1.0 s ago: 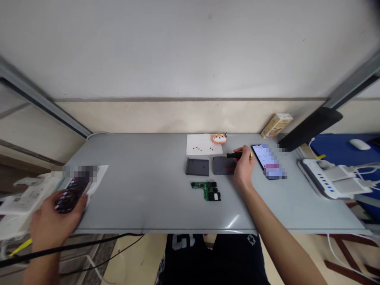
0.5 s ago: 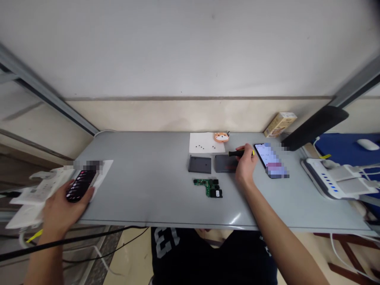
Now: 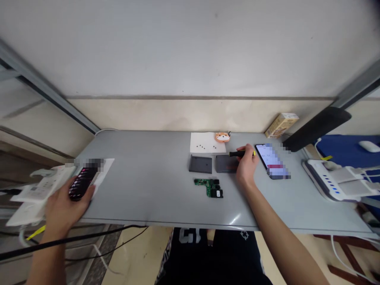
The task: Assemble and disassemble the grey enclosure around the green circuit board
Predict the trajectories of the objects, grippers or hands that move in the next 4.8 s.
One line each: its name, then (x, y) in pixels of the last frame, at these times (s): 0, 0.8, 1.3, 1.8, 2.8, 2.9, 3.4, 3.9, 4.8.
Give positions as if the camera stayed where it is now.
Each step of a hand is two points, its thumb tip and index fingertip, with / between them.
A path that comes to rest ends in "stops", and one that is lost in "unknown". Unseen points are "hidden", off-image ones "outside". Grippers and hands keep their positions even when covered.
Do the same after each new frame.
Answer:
left hand: (94, 187)/(77, 180) (91, 194)/(71, 192) (95, 186)/(79, 182) (95, 188)/(84, 184) (95, 187)/(75, 184) (94, 188)/(77, 184) (94, 189)/(83, 184) (94, 188)/(70, 186) (93, 188)/(79, 184)

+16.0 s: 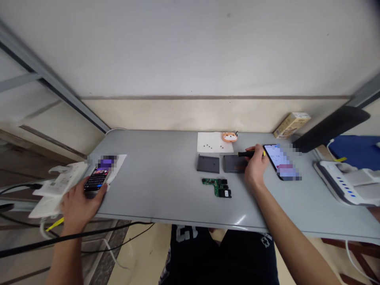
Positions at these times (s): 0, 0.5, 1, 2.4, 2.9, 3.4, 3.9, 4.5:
black screwdriver with yellow cap: (251, 154) (251, 154) (251, 154) (255, 161) (265, 173) (233, 191) (235, 174) (224, 164)
green circuit board: (218, 187) (218, 187) (218, 187) (218, 187) (218, 187) (219, 185) (217, 168) (213, 162)
left hand: (105, 183)/(89, 178) (105, 183)/(92, 176) (106, 186)/(87, 178) (201, 167)/(204, 160) (200, 171)/(202, 162) (202, 170)/(205, 160) (198, 170)/(200, 154) (198, 172)/(198, 153)
right hand: (259, 144)/(248, 151) (259, 144)/(248, 150) (259, 145)/(248, 151) (258, 150)/(249, 162) (257, 168)/(253, 176) (222, 198)/(220, 184) (223, 179)/(220, 169) (218, 169)/(216, 163)

